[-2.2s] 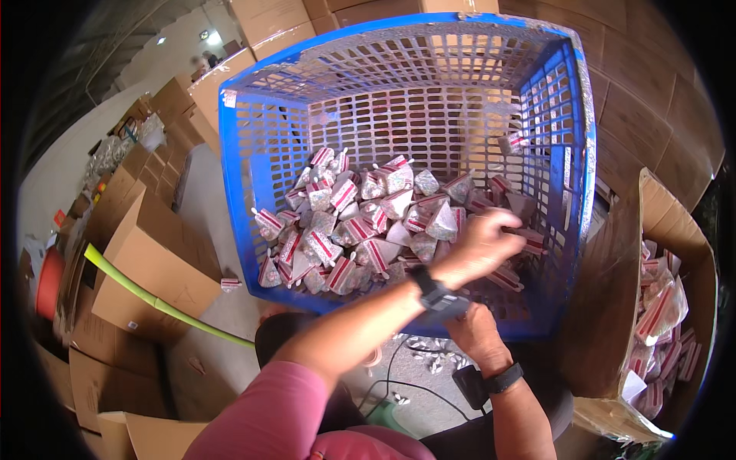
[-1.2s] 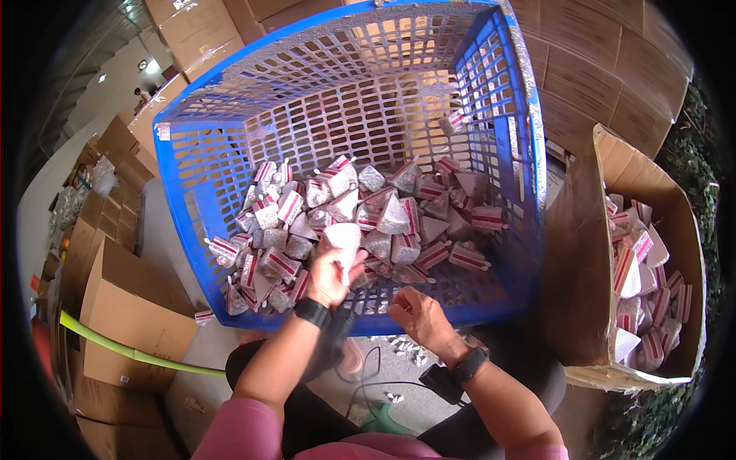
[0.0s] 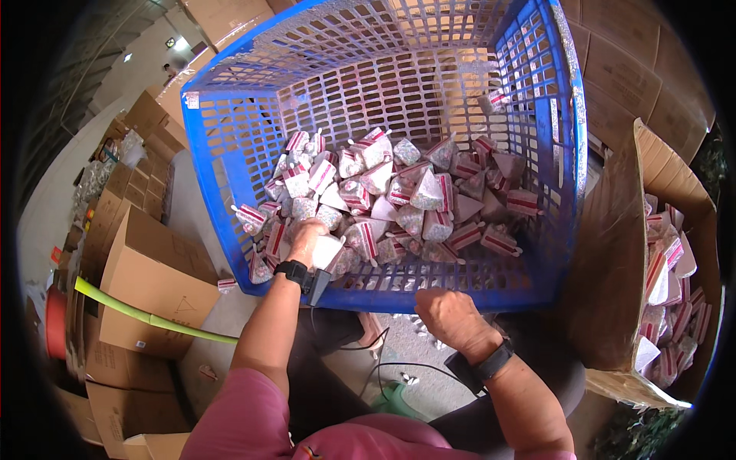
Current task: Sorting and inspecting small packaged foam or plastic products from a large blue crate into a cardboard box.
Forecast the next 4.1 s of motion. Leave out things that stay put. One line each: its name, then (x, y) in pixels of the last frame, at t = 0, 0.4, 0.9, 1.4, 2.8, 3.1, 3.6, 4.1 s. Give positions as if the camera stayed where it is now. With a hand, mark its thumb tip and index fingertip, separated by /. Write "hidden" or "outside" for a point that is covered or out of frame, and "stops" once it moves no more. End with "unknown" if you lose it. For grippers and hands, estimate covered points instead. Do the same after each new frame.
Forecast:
pink-striped foam cake slice: (325, 250) (345, 257) (384, 270) (415, 290) (653, 331) stops
pink-striped foam cake slice: (363, 239) (363, 239) (363, 239) (363, 239) (368, 245) (386, 234) (419, 260) (580, 222)
left hand: (328, 224)/(332, 229) (345, 262)/(328, 244) (381, 282)/(379, 258) (418, 307)/(421, 271) (371, 228)/(352, 228) (373, 219)/(381, 220) (397, 226)/(420, 235) (549, 172)/(566, 179)
right hand: (426, 305)/(428, 307) (428, 310)/(428, 310) (422, 288)/(428, 292) (436, 283)/(431, 300) (430, 334)/(432, 333) (420, 315)/(428, 302) (427, 288)/(428, 303) (445, 306)/(444, 299)

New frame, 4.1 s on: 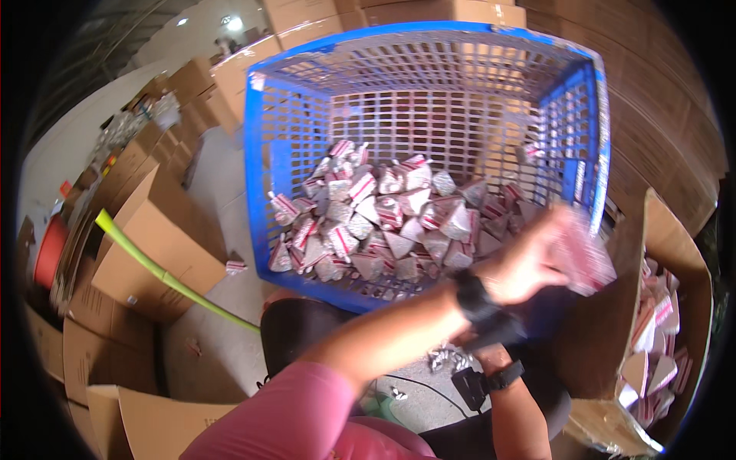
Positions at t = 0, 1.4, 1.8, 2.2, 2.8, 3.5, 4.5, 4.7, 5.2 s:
pink-striped foam cake slice: hidden (440, 298) (459, 247) (684, 349) hidden hidden hidden hidden hidden
pink-striped foam cake slice: hidden (378, 244) (378, 244) (378, 244) (372, 249) (430, 264) (488, 232) (658, 282) (658, 360)
left hand: (561, 215)/(572, 223) (430, 317)/(437, 280) (449, 250)/(443, 234) (633, 316)/(631, 280) (364, 272)/(376, 260) (417, 243)/(432, 256) (485, 195)/(499, 217) (618, 205)/(615, 213) (449, 216)/(422, 208)
right hand: (448, 323)/(448, 317) (446, 302)/(446, 317) (484, 276)/(475, 289) (507, 288)/(502, 293) (489, 287)/(489, 282) (449, 287)/(453, 296) (493, 289)/(500, 278) (488, 306)/(496, 297) (490, 305)/(497, 300)

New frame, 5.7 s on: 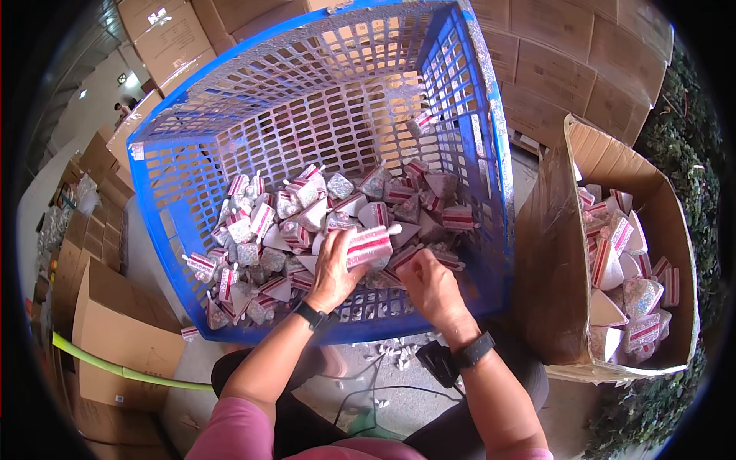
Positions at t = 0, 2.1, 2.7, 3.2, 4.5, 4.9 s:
pink-striped foam cake slice: hidden (376, 258) (340, 293) (498, 180) (633, 257) (633, 257)
pink-striped foam cake slice: hidden (347, 250) (347, 250) hidden (357, 259) (359, 285)
left hand: (364, 266)/(354, 230) (368, 271)/(370, 266) (316, 270)/(340, 267) (430, 121)/(452, 136) (356, 242)/(358, 233) (348, 260)/(358, 264)
right hand: (403, 270)/(414, 270) (450, 240)/(446, 241) (354, 319)/(364, 317) (371, 315)/(380, 315) (368, 288)/(383, 294) (355, 324)/(362, 322)

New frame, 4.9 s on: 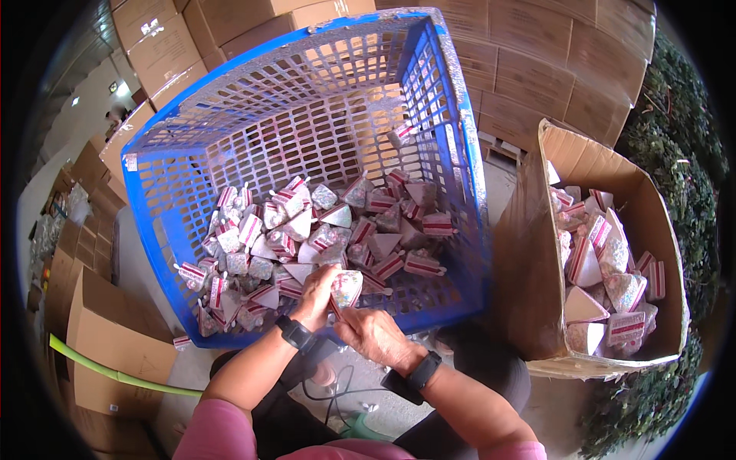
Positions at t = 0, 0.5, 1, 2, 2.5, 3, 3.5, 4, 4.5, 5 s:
pink-striped foam cake slice: (345, 290) (354, 232) (618, 301) (618, 301) (618, 301) hidden hidden hidden hidden hidden
pink-striped foam cake slice: (401, 135) (401, 135) (401, 135) (401, 135) (401, 135) (401, 135) (406, 139) (354, 162) (289, 257) (302, 274)
left hand: (335, 267)/(344, 271) (348, 197)/(353, 210) (392, 198)/(391, 183) (285, 277)/(294, 268) (289, 275)/(296, 269) (314, 311)/(309, 283) (289, 314)/(289, 295) (287, 293)/(287, 284) (291, 253)/(294, 249) (313, 267)/(312, 260)
right hand: (341, 326)/(348, 325) (359, 312)/(361, 292) (372, 317)/(379, 309) outside outside (386, 173)/(386, 174) (401, 131)/(414, 144) (361, 169)/(359, 168) (307, 192)/(303, 148) (357, 51)/(338, 23)

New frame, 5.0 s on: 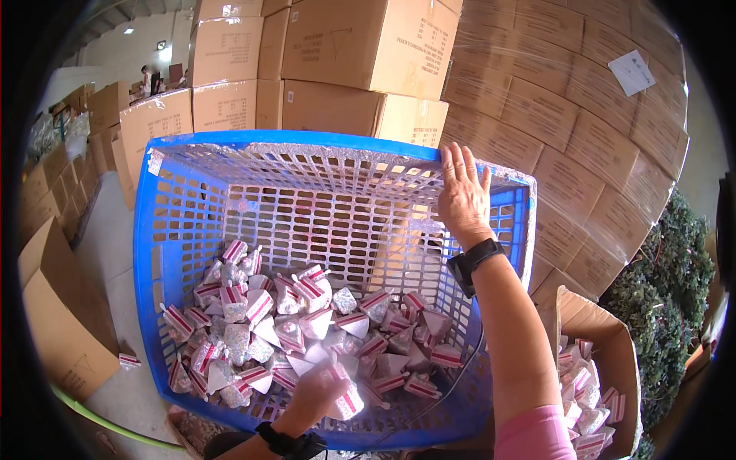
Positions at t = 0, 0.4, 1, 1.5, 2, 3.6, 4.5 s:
large blue plastic crate: (331, 282) (330, 282) (322, 278) (317, 277) (313, 276) (322, 309) (322, 309)
pink-striped foam cake slice: (342, 393) (343, 396) (344, 394) (355, 395) (359, 393) outside (410, 413)
left hand: (345, 382)/(339, 372) (347, 387)/(339, 365) (355, 385)/(346, 368) (370, 386)/(361, 371) (377, 383)/(366, 375) (408, 455)/(409, 450) (392, 378)/(410, 389)
right hand: (450, 185)/(447, 148) (449, 159)/(454, 151) (482, 152)/(486, 155) (482, 156)/(486, 161) (527, 141)/(518, 143) (410, 441)/(419, 452) (391, 390)/(384, 388)

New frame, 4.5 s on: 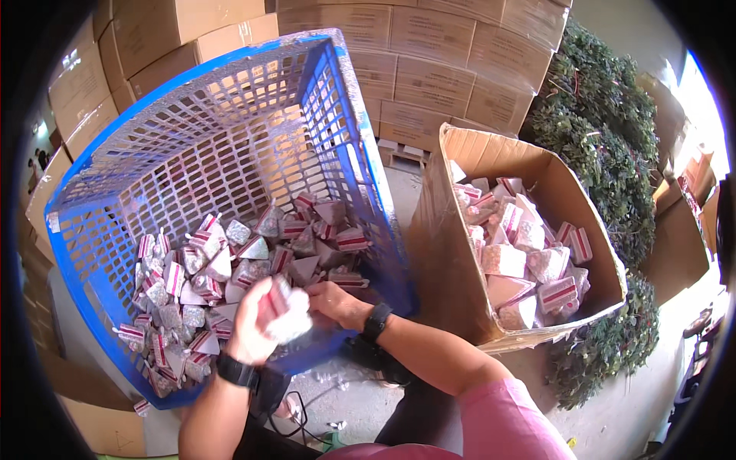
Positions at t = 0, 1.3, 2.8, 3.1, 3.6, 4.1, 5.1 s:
pink-striped foam cake slice: hidden hidden (217, 299) (216, 301) (222, 306) (230, 301) (237, 295)
left hand: (264, 280)/(288, 285) (221, 278)/(227, 274) (197, 276)/(202, 272) (195, 271)/(206, 271) (197, 275)/(210, 277) (207, 270)/(217, 274) (218, 268)/(225, 268)
right hand: (302, 295)/(298, 297) (318, 314)/(324, 306) (292, 317)/(291, 304) (276, 287)/(293, 271) (291, 269)/(279, 284) (295, 296)/(289, 304) (301, 298)/(308, 301)

